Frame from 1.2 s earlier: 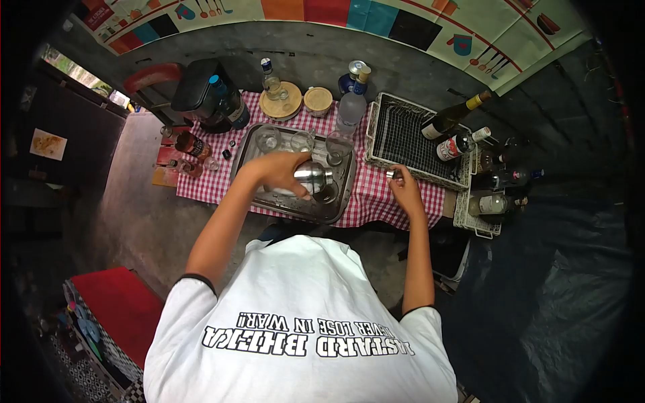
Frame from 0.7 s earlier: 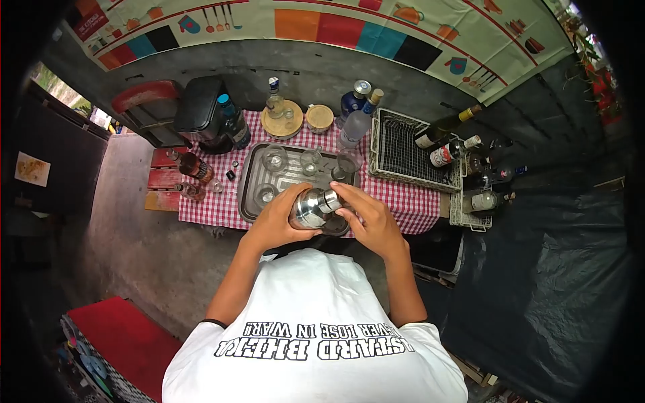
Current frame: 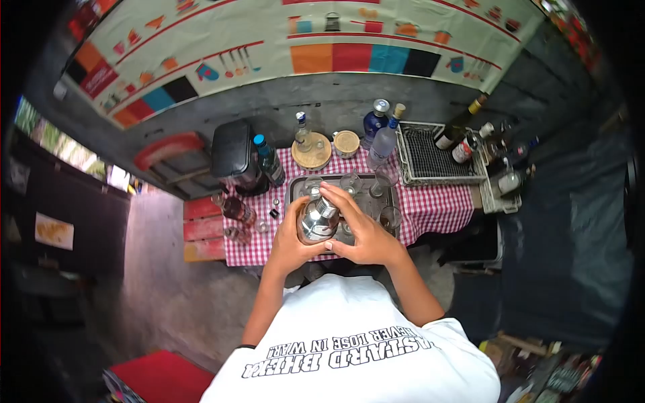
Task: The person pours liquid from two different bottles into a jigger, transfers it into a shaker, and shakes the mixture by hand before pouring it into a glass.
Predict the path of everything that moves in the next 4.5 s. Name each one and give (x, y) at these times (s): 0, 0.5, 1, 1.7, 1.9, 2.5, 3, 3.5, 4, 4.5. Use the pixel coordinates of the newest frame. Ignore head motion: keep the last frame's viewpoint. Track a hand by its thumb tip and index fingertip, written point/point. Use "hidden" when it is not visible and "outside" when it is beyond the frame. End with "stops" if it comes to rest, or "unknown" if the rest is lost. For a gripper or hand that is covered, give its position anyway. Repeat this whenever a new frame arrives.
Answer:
steel cocktail shaker cup: (315, 224) (340, 235) (371, 215) (412, 204) (424, 200) (442, 196) (438, 203) (446, 212) (442, 211) (435, 207)
domed steel shaker strainer lid: (321, 213) (355, 224) (386, 204) (419, 192) (426, 186) (440, 184) (448, 184) (435, 186) (428, 195) (426, 197)
small steel shaker cap: (326, 207) (367, 216) (400, 197) (436, 183) (443, 178) (455, 174) (463, 175) (448, 175) (432, 188) (430, 191)
left hand: (333, 245)/(310, 199) (350, 258)/(336, 204) (377, 240)/(377, 200) (415, 228)/(411, 199) (433, 222)/(420, 192) (450, 212)/(431, 186) (449, 219)/(436, 195) (454, 233)/(446, 186) (452, 230)/(439, 184) (447, 229)/(435, 182)
right hand: (331, 241)/(328, 186) (351, 217)/(358, 207) (385, 195)/(390, 188) (428, 182)/(430, 176) (436, 179)/(433, 171) (450, 183)/(448, 173) (459, 184)/(449, 175) (445, 174)/(437, 179) (427, 194)/(431, 184) (426, 200)/(429, 188)

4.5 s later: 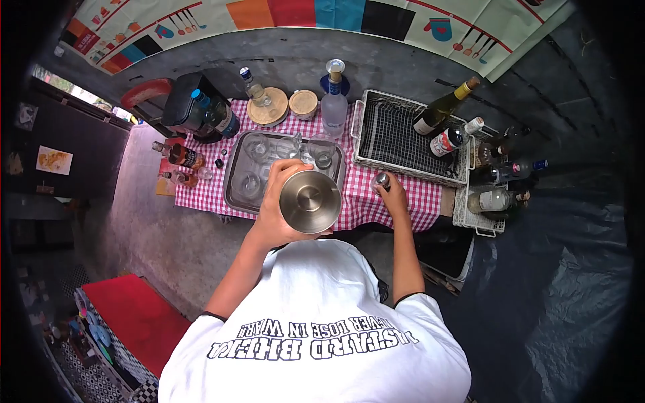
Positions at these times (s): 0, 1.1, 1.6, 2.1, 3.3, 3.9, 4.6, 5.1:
steel cocktail shaker cup: (309, 201) (278, 182) (246, 188) (238, 183) (289, 185) (288, 194) (293, 190) (290, 196)
small steel shaker cap: (383, 178) (371, 180) (304, 179) (311, 179) (378, 180) stops
left hand: (328, 233)/(311, 170) (304, 209)/(275, 158) (274, 209)/(240, 169) (263, 203)/(231, 165) (307, 215)/(287, 162) (308, 226)/(285, 171) (310, 221)/(290, 166) (308, 227)/(288, 173)
right hand: (375, 187)/(384, 173) (367, 189)/(374, 180) (318, 180)/(310, 180) (317, 183)/(312, 182) (383, 174)/(379, 171) (377, 178)/(381, 172) stops

